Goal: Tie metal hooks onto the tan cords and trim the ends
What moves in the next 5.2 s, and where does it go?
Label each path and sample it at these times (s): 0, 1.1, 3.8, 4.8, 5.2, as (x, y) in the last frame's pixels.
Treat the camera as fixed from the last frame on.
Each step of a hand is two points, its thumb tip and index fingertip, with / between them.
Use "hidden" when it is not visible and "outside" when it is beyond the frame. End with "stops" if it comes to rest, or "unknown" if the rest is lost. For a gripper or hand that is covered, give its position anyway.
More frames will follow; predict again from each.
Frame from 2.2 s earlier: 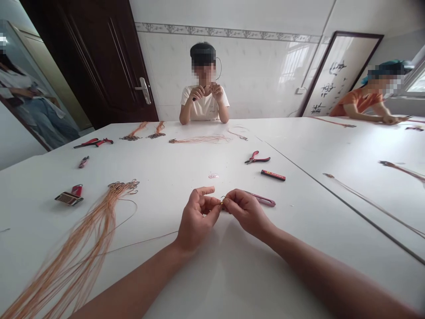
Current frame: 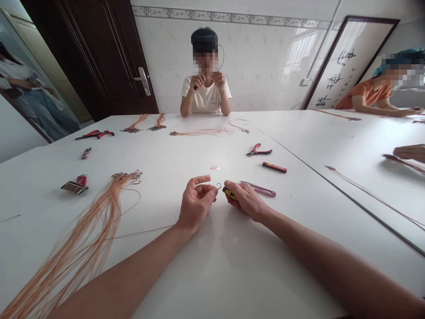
yellow and black lighter: (230, 193) (234, 193) (241, 203) stops
left hand: (217, 189)/(209, 179) (218, 190)/(212, 181) (224, 205)/(227, 198) (138, 172)/(136, 167) unknown
right hand: (227, 182)/(235, 202) (229, 194)/(230, 196) unknown

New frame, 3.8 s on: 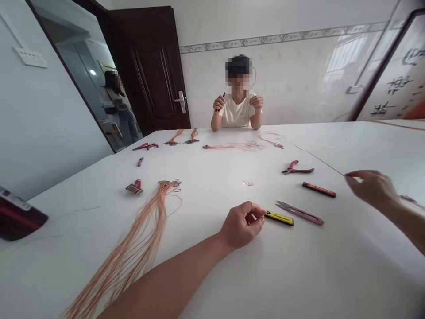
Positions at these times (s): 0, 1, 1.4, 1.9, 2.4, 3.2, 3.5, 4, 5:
tan cord with metal hook: hidden hidden hidden (171, 177) (187, 179) (228, 187) (217, 210) (244, 211) (256, 215)
left hand: (265, 221)/(268, 215) (180, 178)/(179, 174) unknown

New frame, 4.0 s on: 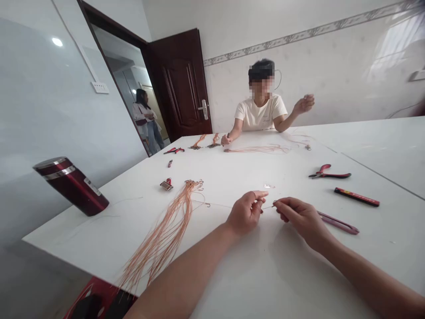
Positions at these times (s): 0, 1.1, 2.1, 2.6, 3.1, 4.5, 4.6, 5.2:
tan cord with metal hook: (263, 208) (273, 210) (248, 194) (269, 203) (270, 204) (272, 204) (271, 204) (274, 214)
left hand: (262, 204)/(267, 193) (280, 210)/(275, 200) (252, 196)/(245, 190) (270, 204)/(263, 196) (272, 204)/(265, 196) (274, 205)/(265, 195) (273, 206)/(264, 195) (275, 214)/(267, 203)

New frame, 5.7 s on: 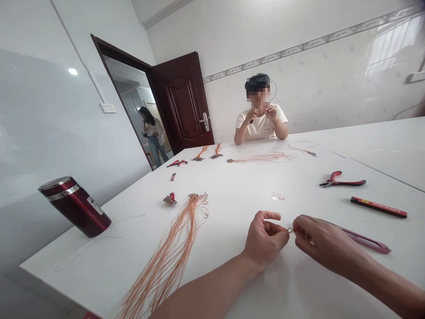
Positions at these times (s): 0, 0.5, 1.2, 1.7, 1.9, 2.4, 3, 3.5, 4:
yellow and black lighter: (315, 229) (312, 226) (304, 223) (302, 224) (302, 226) (307, 226) (309, 229) stops
pink thread snips: (362, 240) (362, 240) (362, 240) (362, 240) (362, 240) (362, 240) (348, 226) (323, 212) (304, 221)
tan cord with metal hook: (288, 231) (284, 218) stops
left hand: (291, 232)/(280, 218) (284, 219)/(274, 209) (285, 219)/(276, 209) (287, 220)/(278, 210) (287, 220)/(278, 210) (288, 220)/(279, 211) (287, 221)/(279, 211) (287, 221)/(279, 212) (284, 218)/(279, 211)
right hand: (301, 232)/(305, 238) (316, 233)/(321, 235) (298, 210)/(306, 234) (298, 216)/(309, 234) (298, 216)/(308, 234) (298, 222)/(301, 226) (335, 217)/(334, 218) (309, 206)/(308, 216) (293, 223)/(290, 224)

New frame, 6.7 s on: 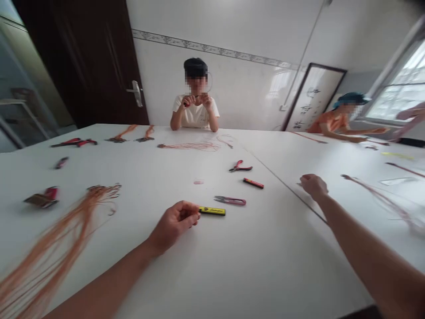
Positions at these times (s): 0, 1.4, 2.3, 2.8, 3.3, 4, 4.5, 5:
yellow and black lighter: (212, 211) (212, 211) (212, 211) (212, 211) (212, 211) (212, 211) (210, 211) (208, 202)
tan cord with metal hook: hidden (114, 206) (193, 214) (194, 216) (196, 216) (192, 210) (167, 192) (191, 207)
left hand: (199, 217)/(199, 211) (107, 216)/(120, 204) (192, 215)/(193, 202) (196, 217)/(196, 205) (198, 217)/(196, 206) (194, 214)/(192, 203) (170, 194)/(162, 186) (192, 211)/(189, 201)

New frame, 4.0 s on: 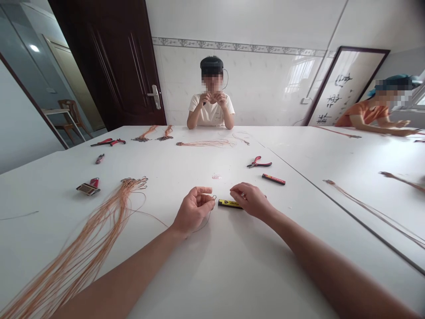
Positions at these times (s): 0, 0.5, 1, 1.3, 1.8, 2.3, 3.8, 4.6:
yellow and black lighter: (230, 204) (229, 201) (228, 192) (234, 195) (233, 199) hidden (229, 198) (234, 207)
tan cord with metal hook: (212, 198) (189, 180) (212, 196) (215, 198) (216, 200) (212, 195) (217, 199) (217, 200)
left hand: (215, 202)/(212, 192) (192, 182)/(185, 176) (213, 199)/(210, 190) (217, 201)/(215, 194) (217, 202)/(215, 194) (213, 198)/(210, 189) (219, 202)/(215, 193) (218, 203)/(216, 193)
right hand: (233, 193)/(232, 196) (228, 203)/(224, 200) (228, 194)/(227, 200) (225, 200)/(222, 199) (222, 201)/(223, 206) (226, 193)/(222, 207) (229, 191)/(229, 207) (244, 193)/(243, 198)

